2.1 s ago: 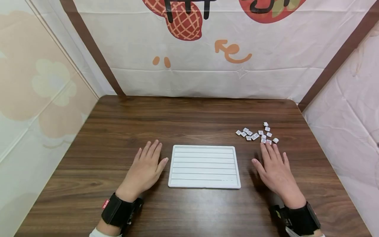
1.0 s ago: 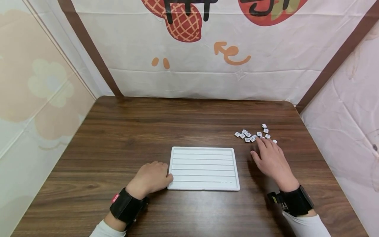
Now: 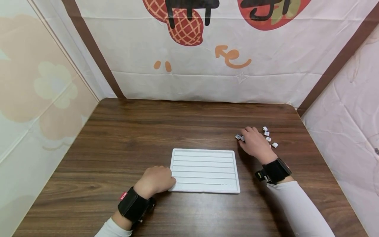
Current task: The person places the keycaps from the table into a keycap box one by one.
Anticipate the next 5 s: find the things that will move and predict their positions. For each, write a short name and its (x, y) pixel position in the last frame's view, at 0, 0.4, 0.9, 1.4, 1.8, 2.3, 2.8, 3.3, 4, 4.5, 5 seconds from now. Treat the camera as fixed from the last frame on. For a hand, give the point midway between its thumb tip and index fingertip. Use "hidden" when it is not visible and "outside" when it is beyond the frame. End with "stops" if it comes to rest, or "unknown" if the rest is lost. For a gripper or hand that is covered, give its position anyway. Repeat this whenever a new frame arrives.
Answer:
white keycap: (238, 137) (237, 137) (235, 133) (230, 133) (214, 136) (190, 146) (177, 151) stops
right hand: (233, 136) (229, 137) (228, 133) (220, 136) (205, 137) (181, 147) (168, 151) (167, 153) (167, 152) (173, 148) (189, 144)

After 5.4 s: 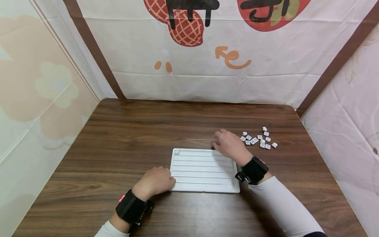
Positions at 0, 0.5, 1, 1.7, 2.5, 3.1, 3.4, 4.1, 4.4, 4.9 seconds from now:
white keycap: (243, 138) hidden hidden (243, 138) (237, 136) (223, 137) (212, 139) (190, 149) (185, 151) (181, 152)
right hand: (206, 141) (223, 141) (232, 140) (235, 138) (229, 137) (214, 138) (204, 140) (182, 150) (177, 151) (175, 152)

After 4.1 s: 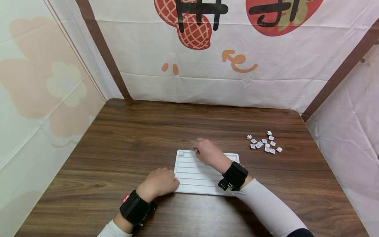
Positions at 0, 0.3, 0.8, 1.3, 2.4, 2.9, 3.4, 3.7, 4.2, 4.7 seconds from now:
white keycap: (195, 150) (190, 153) (186, 153) stops
right hand: (187, 151) (182, 152) (180, 153) (179, 154) (203, 145) (222, 143) (234, 139) (239, 137) stops

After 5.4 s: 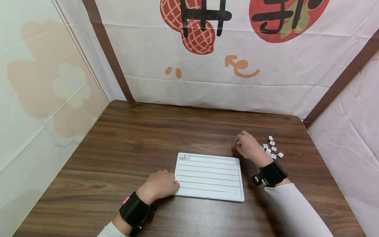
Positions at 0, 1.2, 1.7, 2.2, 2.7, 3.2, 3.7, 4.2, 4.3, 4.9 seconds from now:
white keycap: (239, 142) (203, 155) (193, 157) stops
right hand: (228, 144) (194, 156) (185, 158) (184, 158) (183, 158) (186, 156) (201, 151) (214, 150) (219, 149) (236, 144)

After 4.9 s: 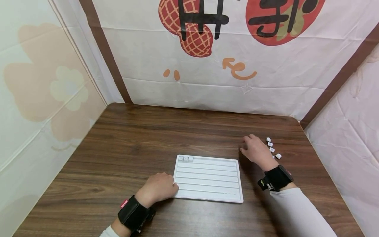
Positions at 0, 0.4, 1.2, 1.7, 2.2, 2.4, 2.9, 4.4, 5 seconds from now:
white keycap: hidden hidden (251, 145) (247, 144) (238, 143) (233, 143) (221, 147) (196, 159) (195, 159)
right hand: (234, 145) (241, 144) (242, 146) (237, 144) (229, 143) (225, 145) (212, 147) (187, 159) (187, 160)

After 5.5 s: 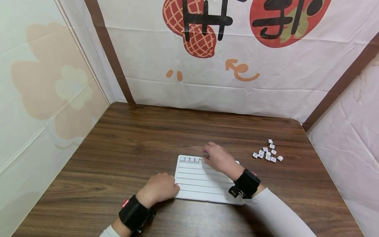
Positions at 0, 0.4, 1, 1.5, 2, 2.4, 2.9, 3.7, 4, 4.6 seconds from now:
white keycap: (255, 155) (255, 155) hidden hidden (255, 155) (255, 155) (251, 154) (235, 154) (227, 154) (212, 157)
right hand: (196, 156) (206, 153) (220, 151) (237, 151) (243, 154) (245, 156) (241, 156) (225, 154) (218, 155) (204, 157)

